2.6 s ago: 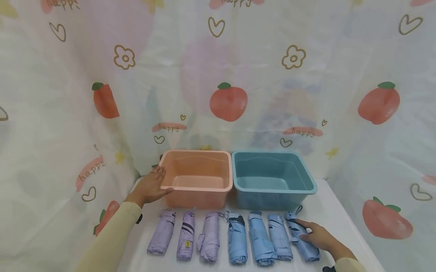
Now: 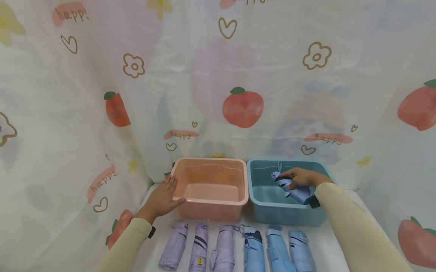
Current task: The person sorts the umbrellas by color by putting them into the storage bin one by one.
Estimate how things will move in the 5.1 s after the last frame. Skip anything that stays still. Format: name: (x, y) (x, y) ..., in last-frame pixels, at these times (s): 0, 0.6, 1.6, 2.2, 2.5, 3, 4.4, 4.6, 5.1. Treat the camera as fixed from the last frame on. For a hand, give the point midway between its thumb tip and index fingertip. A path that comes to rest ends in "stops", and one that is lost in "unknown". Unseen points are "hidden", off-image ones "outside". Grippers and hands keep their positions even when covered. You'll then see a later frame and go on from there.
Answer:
blue folded umbrella with dark stripes: (293, 188) (282, 191) (265, 194) (259, 194) stops
right hand: (290, 181) (282, 188) (264, 189) (260, 190) (266, 182) (285, 182) (307, 242) (304, 244) (299, 244)

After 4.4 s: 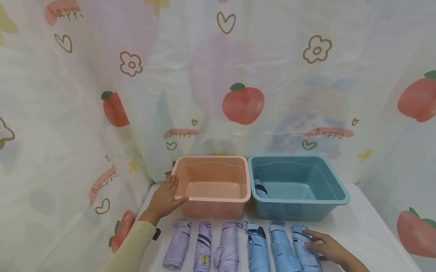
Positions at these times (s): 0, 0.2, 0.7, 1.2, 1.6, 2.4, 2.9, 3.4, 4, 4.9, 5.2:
periwinkle blue folded umbrella: (306, 249) (306, 249) (304, 248) (320, 245) (337, 237) (335, 198) (319, 182) (302, 182) (294, 187) (286, 191) (283, 192)
right hand: (310, 237) (307, 239) (302, 239) (317, 234) (332, 226) (327, 193) (312, 177) (301, 180) (297, 189) unknown

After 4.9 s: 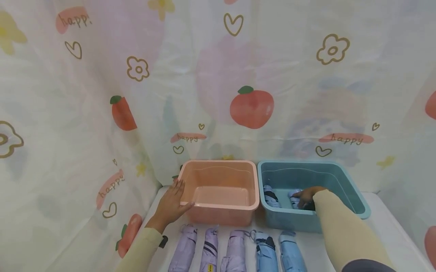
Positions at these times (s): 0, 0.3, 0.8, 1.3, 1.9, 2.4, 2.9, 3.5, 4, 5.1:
periwinkle blue folded umbrella: (297, 200) (295, 200) (283, 199) stops
sky blue folded umbrella: (292, 254) (292, 254) (292, 254) (292, 254) (292, 254) (292, 254) (294, 259) (288, 259) (296, 259) (323, 227)

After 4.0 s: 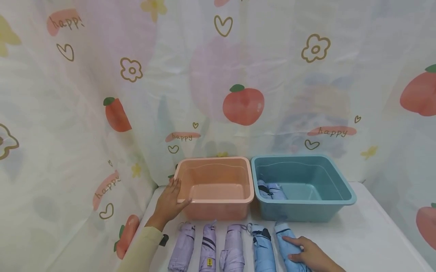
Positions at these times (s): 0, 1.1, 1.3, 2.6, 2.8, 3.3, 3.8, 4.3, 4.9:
sky blue folded umbrella: (290, 248) (315, 216) (317, 194) (304, 185) (300, 188) (300, 189) (299, 191) (299, 190) (291, 190)
right hand: (292, 246) (313, 209) (315, 187) (307, 184) (305, 188) (307, 189) (308, 192) (304, 189) (296, 190)

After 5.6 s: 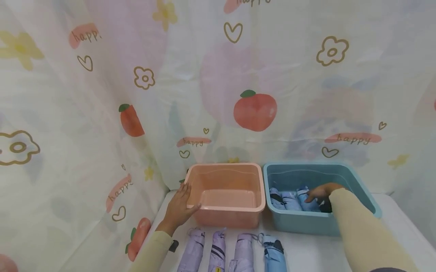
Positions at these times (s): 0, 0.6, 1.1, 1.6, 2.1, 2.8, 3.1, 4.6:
right hand: (313, 196) (331, 190) (346, 198) (353, 199) (359, 205) (357, 244) (332, 255) (273, 255)

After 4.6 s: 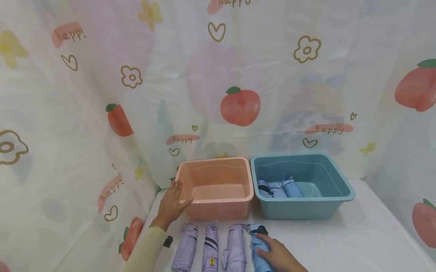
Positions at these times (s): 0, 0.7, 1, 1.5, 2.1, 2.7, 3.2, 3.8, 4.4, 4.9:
blue folded umbrella with black patch: (262, 249) (272, 248) (280, 248) (292, 247) (318, 238) (328, 237) (339, 237) (340, 193) (320, 176) (316, 180)
right hand: (263, 241) (272, 242) (281, 240) (293, 236) (318, 225) (326, 222) (335, 223) (337, 184) (315, 170) (312, 175)

